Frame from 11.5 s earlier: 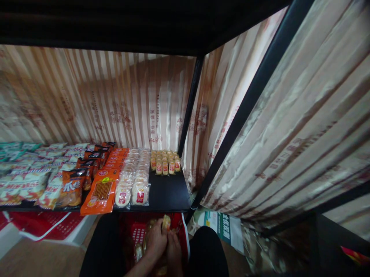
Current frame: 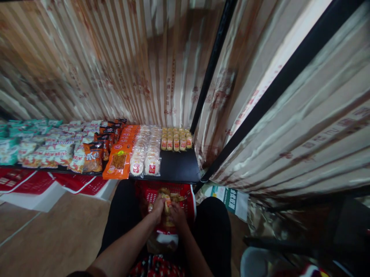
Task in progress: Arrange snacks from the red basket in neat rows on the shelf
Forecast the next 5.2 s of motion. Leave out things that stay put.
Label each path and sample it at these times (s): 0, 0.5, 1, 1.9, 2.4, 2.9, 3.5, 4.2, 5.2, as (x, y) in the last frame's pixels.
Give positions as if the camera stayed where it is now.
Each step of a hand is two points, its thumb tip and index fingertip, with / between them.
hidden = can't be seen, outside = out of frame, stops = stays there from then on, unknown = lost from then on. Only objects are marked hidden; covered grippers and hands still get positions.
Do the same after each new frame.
small yellow snack packet with red label: (168, 204) (173, 203) (178, 197) (182, 175) (187, 166) (189, 160) (191, 153) (191, 148) (190, 147)
right hand: (170, 205)/(168, 204) (172, 208)/(173, 206) (178, 204)/(178, 202) (183, 183)/(183, 178) (186, 172)/(189, 165) (187, 165)/(191, 160) (190, 158)/(193, 153) (190, 154)/(193, 149) (189, 156)/(192, 148)

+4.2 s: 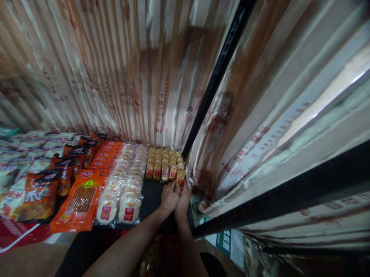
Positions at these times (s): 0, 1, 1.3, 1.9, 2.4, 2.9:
left hand: (177, 187)/(177, 181) (175, 189)/(176, 181) (177, 189)/(180, 181) (177, 190)/(179, 183) (175, 205)/(180, 204) (166, 235)/(172, 232)
right hand: (179, 188)/(183, 179) (178, 189)/(182, 179) (180, 189)/(181, 179) (179, 190)/(181, 180) (178, 205)/(178, 195) (169, 233)/(166, 220)

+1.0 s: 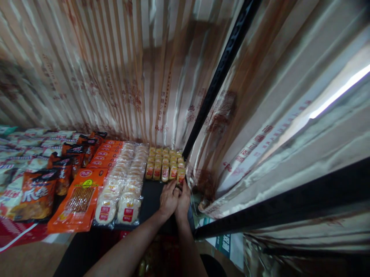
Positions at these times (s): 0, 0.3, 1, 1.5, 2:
left hand: (176, 189)/(177, 181) (177, 189)/(181, 181) (177, 190)/(179, 183) (175, 206)/(180, 205) (166, 237)/(172, 233)
right hand: (179, 190)/(183, 179) (180, 189)/(182, 179) (179, 190)/(182, 180) (179, 206)/(178, 195) (169, 235)/(166, 221)

